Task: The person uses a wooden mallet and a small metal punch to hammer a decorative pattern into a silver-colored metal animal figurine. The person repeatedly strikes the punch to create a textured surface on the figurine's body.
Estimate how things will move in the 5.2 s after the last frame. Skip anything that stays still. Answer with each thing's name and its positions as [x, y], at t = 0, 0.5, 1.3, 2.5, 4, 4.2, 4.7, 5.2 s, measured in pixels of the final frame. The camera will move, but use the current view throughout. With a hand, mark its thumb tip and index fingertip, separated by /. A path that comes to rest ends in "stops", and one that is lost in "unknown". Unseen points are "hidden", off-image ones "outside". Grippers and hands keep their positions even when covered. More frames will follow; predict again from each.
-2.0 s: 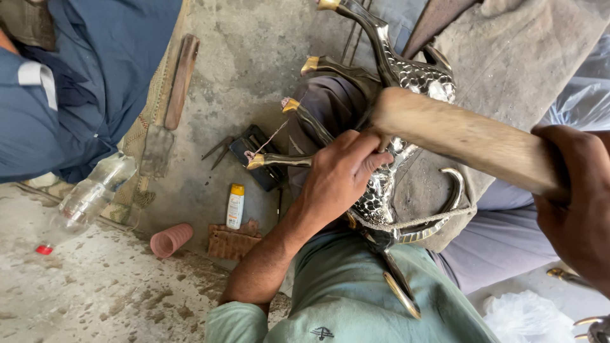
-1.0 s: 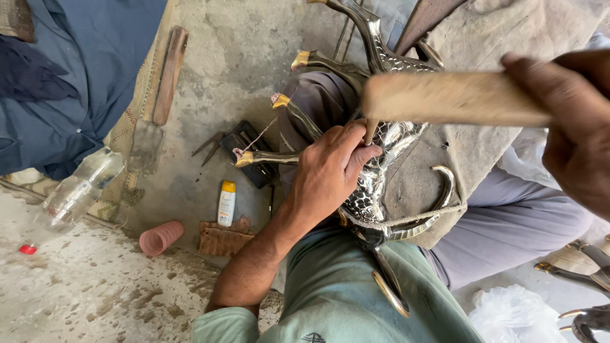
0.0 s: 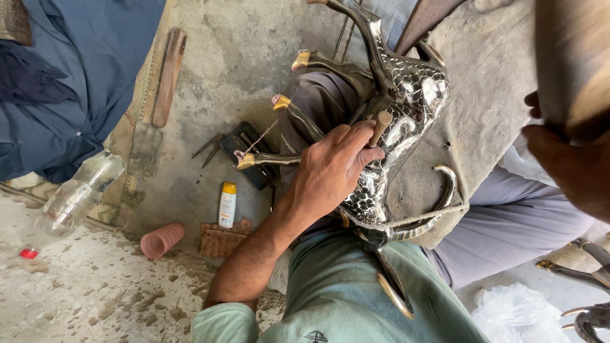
wooden mallet: [575, 67] [495, 114] [556, 109] [569, 76] [530, 103] [527, 109] [485, 134] [468, 125]
small wooden-handled metal punch: [379, 130] [379, 139] [391, 135] [381, 128] [386, 131] [387, 132] [384, 138] [387, 139]
left hand: [382, 156]/[374, 129] [383, 157]/[377, 130] [367, 155]/[384, 130] [384, 156]/[375, 127] [382, 158]/[382, 129] [383, 159]/[382, 130] [380, 160]/[384, 128] [382, 159]/[387, 133]
right hand: [568, 111]/[532, 71] [560, 125]/[540, 77] [553, 165]/[547, 109] [537, 123]/[523, 86] [529, 144]/[528, 98] [527, 151]/[531, 99] [523, 170]/[521, 117] [510, 153]/[518, 109]

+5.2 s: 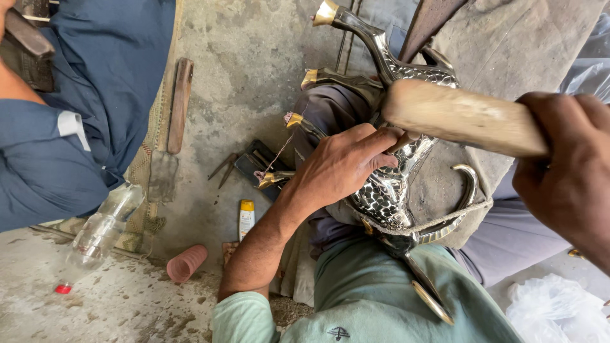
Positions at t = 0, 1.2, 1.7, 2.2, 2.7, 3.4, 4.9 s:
wooden mallet: [481, 121] [581, 97] [574, 86] [567, 88] [503, 142] [528, 214] [503, 157]
small wooden-handled metal punch: [400, 143] [406, 134] [406, 136] [408, 138] [392, 148] [315, 157] [428, 153]
left hand: [398, 163]/[400, 137] [399, 158]/[407, 125] [399, 161]/[407, 129] [398, 162]/[411, 128] [391, 162]/[403, 138] [340, 167]/[324, 153] [386, 155]/[426, 142]
right hand: [528, 145]/[532, 102] [532, 140]/[536, 120] [516, 141]/[522, 135] [544, 136]/[552, 106] [530, 154]/[538, 128] [501, 225]/[515, 229] [504, 199]/[540, 167]

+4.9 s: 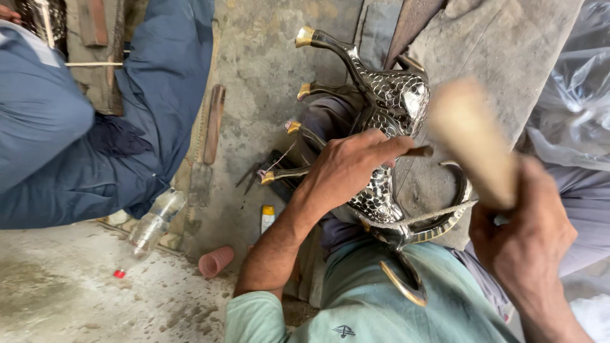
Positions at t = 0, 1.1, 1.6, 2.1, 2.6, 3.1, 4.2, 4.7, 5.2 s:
wooden mallet: [479, 152] [432, 110] [440, 110] [431, 94] [443, 123] [444, 119] [475, 111] [430, 90] [426, 108]
small wooden-handled metal punch: [412, 152] [376, 138] [378, 138] [382, 136] [382, 147] [381, 147] [375, 132] [378, 133] [378, 140]
left hand: [375, 156]/[407, 142] [386, 149]/[379, 139] [389, 149]/[379, 137] [388, 151]/[383, 134] [390, 152]/[389, 140] [388, 159]/[384, 145] [384, 150]/[380, 133] [387, 147]/[381, 135] [387, 153]/[382, 141]
right hand: [486, 194]/[512, 159] [487, 110]/[479, 87] [485, 132]/[478, 87] [468, 130]/[476, 91] [475, 134]/[471, 100] [477, 137]/[472, 95] [486, 156]/[529, 129] [480, 124]/[499, 88] [476, 135]/[500, 98]

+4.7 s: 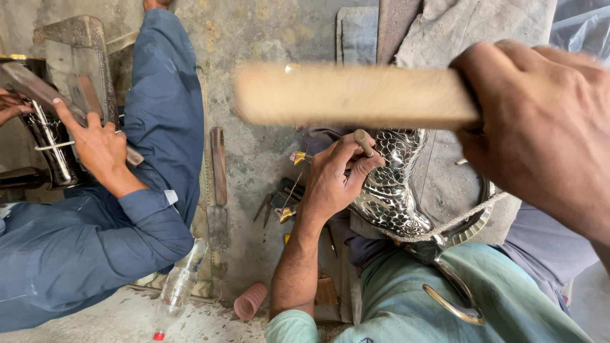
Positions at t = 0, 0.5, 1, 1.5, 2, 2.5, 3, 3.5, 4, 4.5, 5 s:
wooden mallet: [405, 97] [406, 114] [484, 66] [458, 16] [393, 53] [394, 50] [378, 43] [382, 55] [373, 44] [385, 64] [363, 59]
small wooden-handled metal punch: [366, 145] [369, 151] [326, 128] [337, 118] [342, 113] [344, 116] [344, 116] [346, 117] [345, 120] [344, 125] [344, 127]
left hand: [379, 157]/[370, 145] [381, 162]/[372, 151] [352, 143]/[335, 123] [361, 131]/[350, 117] [367, 131]/[353, 119] [368, 132]/[353, 122] [369, 134]/[354, 123] [370, 136]/[354, 124] [368, 137]/[353, 127] stops
right hand: [464, 120]/[474, 81] [463, 130]/[478, 90] [489, 139]/[519, 82] [480, 58]/outside [450, 43]/[416, 20] [445, 34]/[410, 19] [432, 39]/[401, 15] [436, 50]/[403, 25] [422, 46]/[403, 19] [436, 37]/[416, 24] [433, 56]/[422, 30]

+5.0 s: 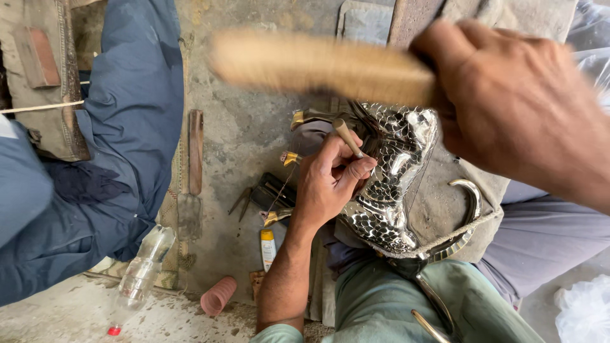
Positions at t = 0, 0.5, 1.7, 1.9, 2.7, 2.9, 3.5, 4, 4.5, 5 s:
wooden mallet: [381, 76] [418, 95] [593, 164] [605, 179] outside outside outside outside outside [579, 203]
small wooden-handled metal punch: [350, 141] [352, 150] [335, 143] [358, 150] [448, 161] [447, 156] [437, 153] [438, 153] [441, 153] [255, 193]
left hand: [372, 159]/[359, 145] [374, 163]/[359, 152] [363, 161]/[347, 142] [384, 164]/[372, 145] [446, 174]/[457, 149] [446, 173]/[453, 145] [438, 170]/[442, 142] [440, 171]/[444, 141] [445, 170]/[445, 142] [273, 190]/[253, 180]
right hand: [456, 86]/[447, 56] [450, 91]/[439, 69] [546, 213]/[551, 223] [543, 212]/[550, 220] [544, 186]/[576, 165] [555, 183]/[583, 164] [559, 175]/[585, 149] [551, 174]/[582, 149] [564, 177]/[605, 147] [516, 226]/[533, 218]

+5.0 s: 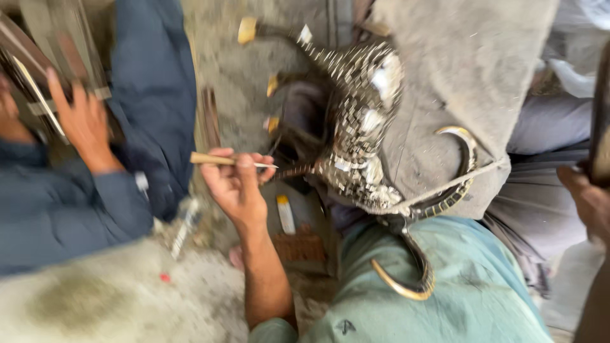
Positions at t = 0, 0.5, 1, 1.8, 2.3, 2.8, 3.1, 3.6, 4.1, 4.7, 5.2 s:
wooden mallet: [601, 133] [522, 172] [528, 183] [572, 179] stops
small wooden-handled metal punch: [229, 161] [289, 209] hidden hidden hidden hidden [442, 118] [478, 142] [472, 135] [464, 130] [464, 110]
gray sharpening stone: hidden hidden hidden outside outside outside [459, 63] [414, 55] [412, 53] [404, 52] [402, 70]
left hand: [244, 157]/[228, 150] [297, 209]/[291, 211] [297, 203]/[306, 206] [328, 171]/[323, 172] [303, 196]/[294, 190] [337, 162]/[316, 150] [463, 156]/[469, 128] [444, 156]/[454, 131] [424, 148]/[434, 115] [423, 147]/[430, 117] [428, 149]/[431, 125]
right hand: [545, 174]/[572, 163] [522, 182]/[551, 176] [521, 199]/[551, 180] outside outside outside [459, 111]/[496, 74] [481, 151]/[481, 130] [486, 158]/[476, 132] [479, 141]/[470, 125] [482, 126]/[473, 116]

